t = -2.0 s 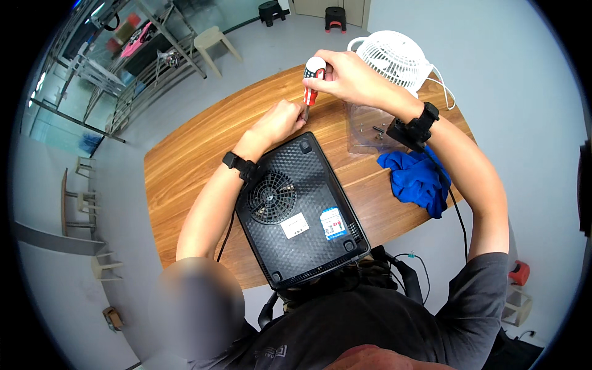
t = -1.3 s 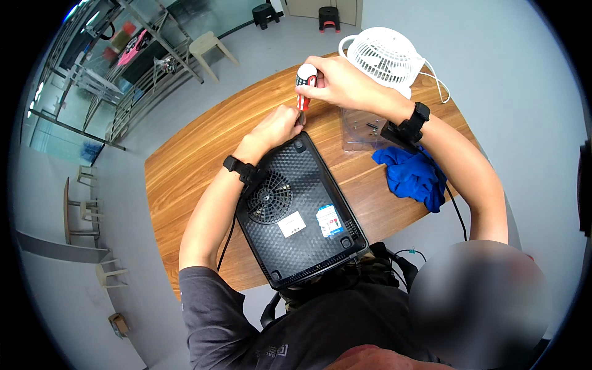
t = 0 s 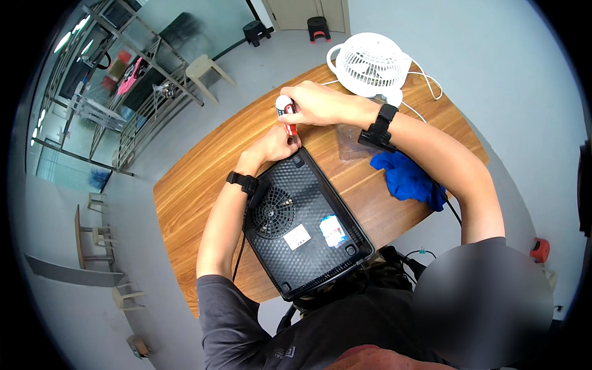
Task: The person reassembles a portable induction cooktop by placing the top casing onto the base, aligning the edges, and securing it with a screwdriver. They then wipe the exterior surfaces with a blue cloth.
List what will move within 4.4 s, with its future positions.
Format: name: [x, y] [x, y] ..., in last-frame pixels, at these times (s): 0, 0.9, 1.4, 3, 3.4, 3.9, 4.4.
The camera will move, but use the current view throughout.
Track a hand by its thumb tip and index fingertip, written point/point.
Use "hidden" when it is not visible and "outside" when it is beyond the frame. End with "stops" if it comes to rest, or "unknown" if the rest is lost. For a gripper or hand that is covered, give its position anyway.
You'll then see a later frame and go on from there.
left hand: [295, 145]/[296, 143] [299, 147]/[299, 146] [297, 133]/[287, 120] [295, 135]/[290, 131] [293, 136]/[289, 133] [292, 135]/[289, 130] [289, 135]/[285, 133]
right hand: [280, 119]/[289, 106] [280, 124]/[289, 108] [278, 129]/[292, 118] [277, 122]/[284, 117] stops

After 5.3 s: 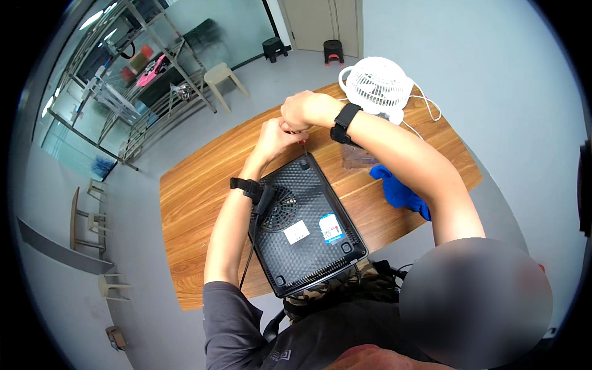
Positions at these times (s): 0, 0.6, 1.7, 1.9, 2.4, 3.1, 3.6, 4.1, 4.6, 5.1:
left hand: [305, 137]/[299, 134] [301, 135]/[298, 131] [303, 135]/[297, 127] [303, 134]/[294, 126] [300, 135]/[298, 132] [303, 136]/[299, 136] [310, 139]/[303, 133] [303, 141]/[299, 137] [250, 192]/[252, 185] [253, 197]/[258, 191]
right hand: [290, 128]/[298, 123] [293, 127]/[300, 119] [291, 129]/[296, 121] [291, 128]/[292, 120] [290, 126]/[301, 121] [293, 127]/[298, 119] [298, 131]/[307, 124] [291, 130]/[301, 124] [287, 135]/[294, 119] [295, 124]/[301, 111]

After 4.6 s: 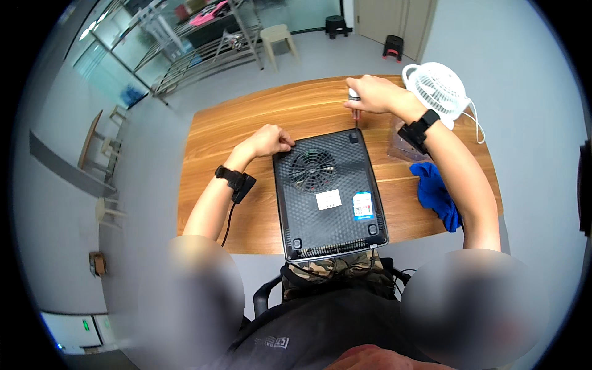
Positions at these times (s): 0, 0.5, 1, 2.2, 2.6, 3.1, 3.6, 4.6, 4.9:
screwdriver with red, white and black handle: [355, 106] [361, 104] [308, 96] [263, 132] stops
left hand: [288, 149]/[291, 143] [289, 155]/[295, 151] [260, 150]/[262, 143] [266, 153]/[266, 155] [268, 154]/[274, 152] stops
right hand: [346, 104]/[355, 92] [356, 96]/[364, 87] [302, 85]/[317, 74] [256, 124]/[268, 109] [259, 122]/[272, 106] [256, 126]/[269, 108] stops

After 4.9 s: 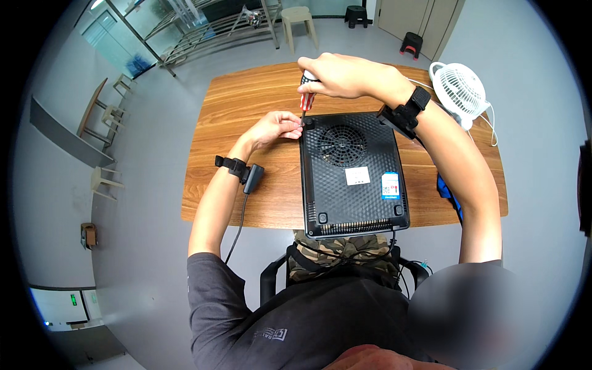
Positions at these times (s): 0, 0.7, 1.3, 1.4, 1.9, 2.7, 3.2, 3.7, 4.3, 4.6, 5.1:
screwdriver with red, white and black handle: [307, 97] [305, 91] [309, 84] [311, 84] [308, 80] [301, 85] [305, 90] stops
left hand: [297, 125]/[301, 124] [294, 114]/[298, 113] [295, 108]/[300, 106] [298, 108]/[302, 106] [301, 112]/[301, 110] [305, 119]/[303, 118] [310, 115]/[300, 121] [313, 112]/[297, 122] [311, 104]/[309, 95] [305, 106]/[304, 97] [310, 104]/[302, 98]
right hand: [299, 87]/[314, 76] [298, 84]/[313, 70] [300, 78]/[317, 65] [302, 77]/[319, 64] [298, 74]/[315, 61] [294, 79]/[308, 67] [292, 82]/[306, 70] [292, 86]/[307, 73] [290, 90]/[315, 78] [290, 87]/[302, 77] [292, 86]/[310, 81]

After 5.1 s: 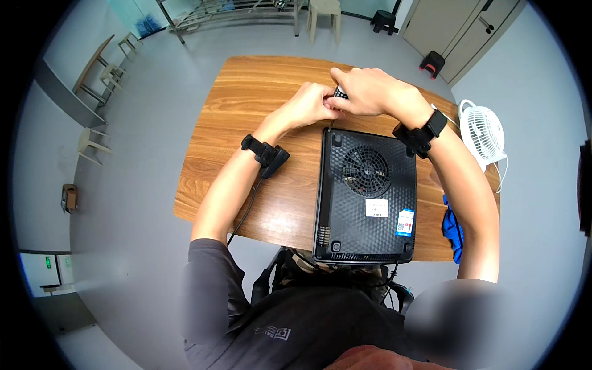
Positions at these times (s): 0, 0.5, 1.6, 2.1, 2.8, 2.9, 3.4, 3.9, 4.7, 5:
right hand: [332, 96]/[350, 94] [330, 96]/[350, 98] [329, 98]/[354, 95] [330, 100]/[356, 93] [334, 100]/[354, 91] [337, 99]/[352, 86] [335, 103]/[358, 93] [325, 98]/[350, 96] [332, 100]/[353, 87] [337, 102]/[365, 95]

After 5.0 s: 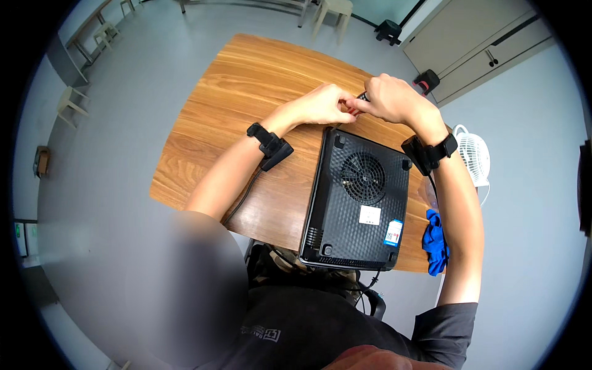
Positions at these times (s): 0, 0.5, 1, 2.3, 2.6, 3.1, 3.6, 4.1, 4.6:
screwdriver with red, white and black handle: [355, 107] [356, 104] [353, 102] [348, 104] [347, 107] [344, 104] [344, 104] [354, 109] [381, 126]
left hand: [355, 121]/[345, 115] [354, 116]/[342, 110] [353, 119]/[346, 110] [349, 113]/[345, 106] [348, 118]/[344, 108] [346, 119]/[343, 111] [348, 116]/[344, 111] [335, 125]/[332, 110] [353, 237]/[366, 215]
right hand: [350, 103]/[378, 103] [352, 104]/[372, 96] [346, 102]/[368, 99] [348, 100]/[360, 91] [344, 101]/[360, 97] [342, 95]/[350, 86] [348, 108]/[354, 109] [351, 106]/[360, 95] [384, 125]/[392, 118]

